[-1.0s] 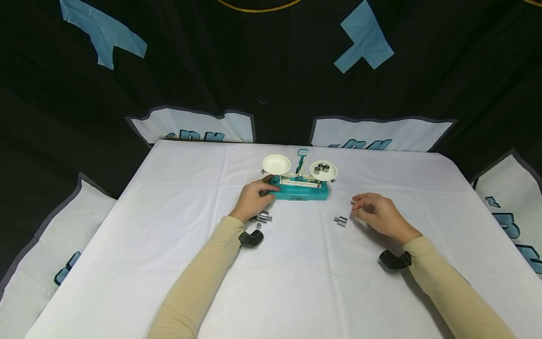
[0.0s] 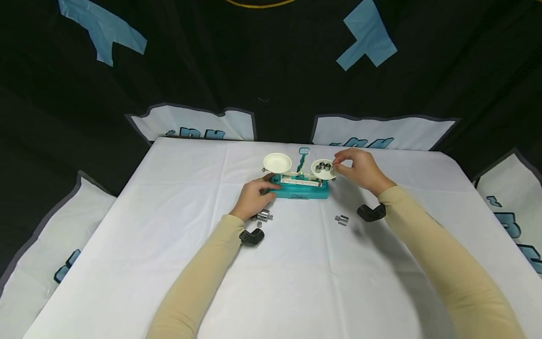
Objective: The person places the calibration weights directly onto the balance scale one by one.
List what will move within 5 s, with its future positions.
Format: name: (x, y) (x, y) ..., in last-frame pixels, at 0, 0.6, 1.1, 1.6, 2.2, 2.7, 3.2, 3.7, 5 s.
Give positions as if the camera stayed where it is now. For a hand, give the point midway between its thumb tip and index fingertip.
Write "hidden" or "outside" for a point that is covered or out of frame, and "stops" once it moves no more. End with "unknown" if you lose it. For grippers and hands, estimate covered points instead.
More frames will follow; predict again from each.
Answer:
right hand: (328, 166) (325, 169) (326, 169) (335, 166) (341, 189) (336, 200) (330, 217) (330, 220) (334, 217)

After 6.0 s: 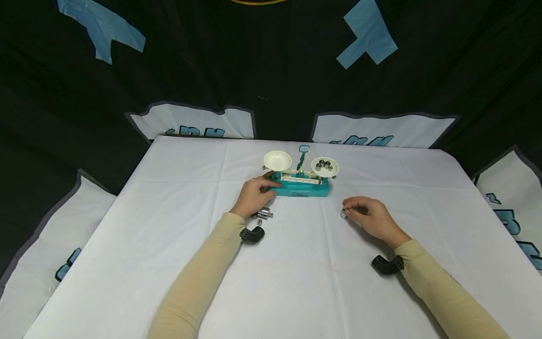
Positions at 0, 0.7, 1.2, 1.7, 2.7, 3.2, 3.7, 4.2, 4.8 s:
medium steel calibration weight: (344, 214) (345, 204) (345, 182) (334, 169) (326, 167) stops
right hand: (339, 210) (341, 201) (341, 180) (330, 168) (322, 165) (321, 164) (320, 162) (331, 162) (343, 174)

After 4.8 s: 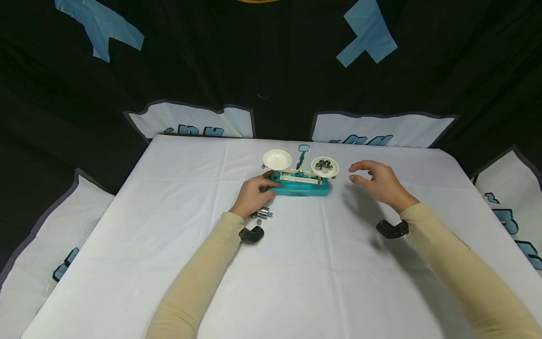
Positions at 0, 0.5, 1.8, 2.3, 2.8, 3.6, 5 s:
left hand: (271, 189) (271, 188) (271, 188) (271, 188) (271, 189) (270, 188) (268, 205)
right hand: (343, 174) (331, 191) (311, 190) stops

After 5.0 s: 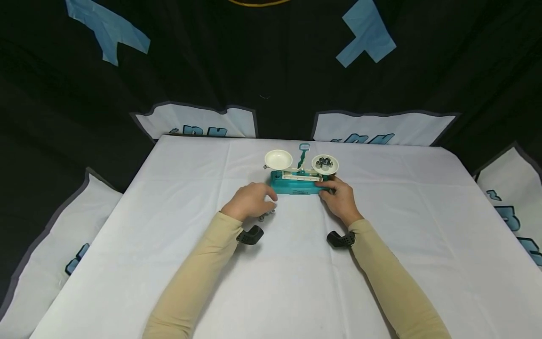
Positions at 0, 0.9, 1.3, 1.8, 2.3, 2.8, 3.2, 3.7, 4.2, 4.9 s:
large steel calibration weight: (268, 212) hidden hidden hidden (269, 208) (270, 208) (268, 208) (258, 197) (246, 174) (270, 156)
left hand: (270, 202) (264, 211) (264, 212) (261, 206) (266, 204) (266, 203) (263, 202) (252, 192) (241, 170) (263, 150)

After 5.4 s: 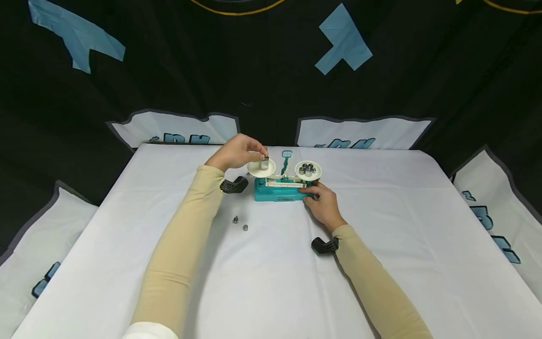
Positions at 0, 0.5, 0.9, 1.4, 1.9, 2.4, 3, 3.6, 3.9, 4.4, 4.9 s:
small steel calibration weight: (246, 228) (246, 228) (246, 228) (246, 228) (246, 228) (246, 227) (246, 228) (244, 220) (241, 205) (243, 173) (250, 162)
left hand: (257, 157) (258, 158) (242, 154) (229, 198) (238, 221) (240, 224) (241, 226) (238, 218) (235, 202) (236, 170) (244, 160)

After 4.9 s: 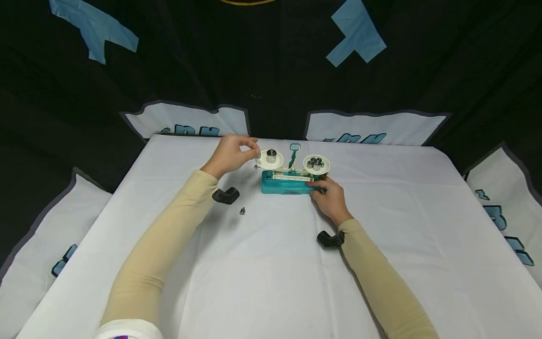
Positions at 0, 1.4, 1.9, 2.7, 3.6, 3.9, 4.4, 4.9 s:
left hand: (253, 153) (252, 147) (233, 153) (229, 181) (236, 209) (234, 210) (232, 206) (238, 205)

